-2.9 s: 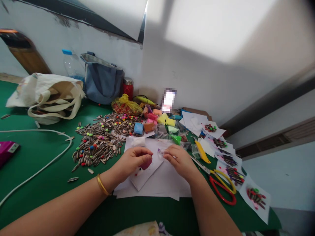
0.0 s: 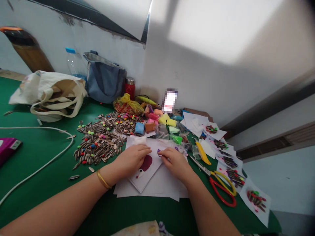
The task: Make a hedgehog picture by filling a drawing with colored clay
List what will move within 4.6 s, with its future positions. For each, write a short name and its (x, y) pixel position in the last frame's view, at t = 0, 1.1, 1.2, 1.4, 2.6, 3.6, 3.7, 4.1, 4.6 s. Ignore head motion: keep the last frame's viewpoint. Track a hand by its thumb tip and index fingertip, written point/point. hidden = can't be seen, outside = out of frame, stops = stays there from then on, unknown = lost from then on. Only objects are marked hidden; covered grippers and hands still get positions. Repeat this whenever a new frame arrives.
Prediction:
right hand: (162, 157)/(157, 154) (166, 153)/(161, 152) (166, 153)/(161, 153) (164, 154)/(160, 154) (159, 154)/(156, 153) (159, 162)/(155, 157) (159, 162)/(155, 158) (161, 164)/(156, 159) (159, 165)/(153, 157)

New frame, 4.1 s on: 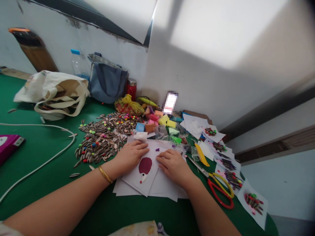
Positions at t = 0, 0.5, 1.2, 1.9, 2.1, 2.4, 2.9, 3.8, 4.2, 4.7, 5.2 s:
left hand: (142, 154)/(150, 150) (143, 154)/(150, 150) (142, 154)/(151, 150) (142, 154)/(151, 150) (142, 154)/(151, 150) (142, 154)/(151, 150) (143, 154)/(151, 150) (143, 154)/(151, 150) (143, 155)/(151, 150) (146, 156)/(152, 153) (150, 152)/(148, 152)
right hand: (160, 165)/(155, 159) (158, 166)/(152, 157) (162, 163)/(155, 157) (165, 164)/(156, 158) (165, 164)/(156, 155) (165, 165)/(156, 157) (158, 159)/(156, 158) (160, 155)/(156, 154) (164, 153)/(161, 154) (159, 149)/(158, 149) (157, 151)/(156, 151)

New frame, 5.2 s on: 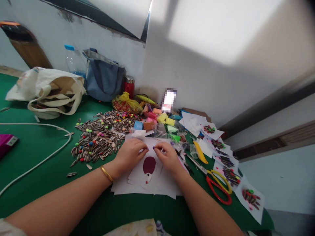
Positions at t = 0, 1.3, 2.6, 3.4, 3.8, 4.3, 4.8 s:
small purple clay lump: (154, 148) (141, 143) stops
tiny purple clay roll: hidden (153, 154) (160, 148) (157, 154) stops
left hand: (148, 150)/(146, 150) (153, 152)/(151, 158) (148, 151)/(147, 152) (148, 159)/(151, 158) (147, 156)/(150, 154) stops
right hand: (155, 149)/(154, 150) (153, 155)/(152, 154) (162, 148)/(160, 148) (159, 155)/(156, 154) (162, 158)/(156, 150) (165, 158)/(157, 153) (164, 160)/(155, 154)

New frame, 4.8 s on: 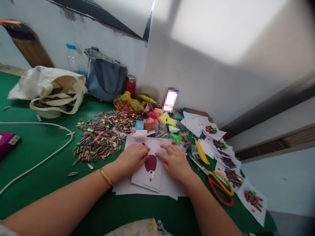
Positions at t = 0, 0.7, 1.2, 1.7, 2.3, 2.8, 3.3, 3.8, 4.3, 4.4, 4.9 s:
right hand: (166, 160)/(156, 154) (170, 158)/(162, 149) (167, 160)/(158, 155) (167, 159)/(158, 150) (169, 158)/(160, 151) (168, 159)/(159, 150) (168, 159)/(159, 154) (167, 158)/(158, 153) (169, 156)/(160, 151) (167, 157)/(159, 151) (162, 152)/(159, 153)

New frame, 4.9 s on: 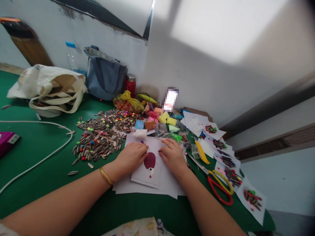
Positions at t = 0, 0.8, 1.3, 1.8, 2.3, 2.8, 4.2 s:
right hand: (162, 151)/(159, 152) (159, 157)/(157, 158) (162, 155)/(157, 154) (168, 163)/(159, 159) (166, 164)/(157, 159) (166, 163)/(157, 158) (164, 163)/(155, 158)

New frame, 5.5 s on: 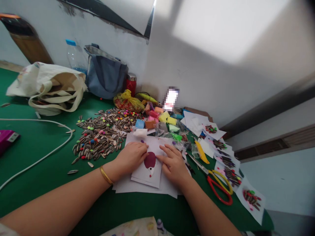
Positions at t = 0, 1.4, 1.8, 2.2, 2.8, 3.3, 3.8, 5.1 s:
right hand: (165, 163)/(156, 157) (163, 152)/(162, 153) (163, 151)/(163, 150) (162, 156)/(158, 152) (166, 156)/(162, 149) (162, 158)/(157, 150) stops

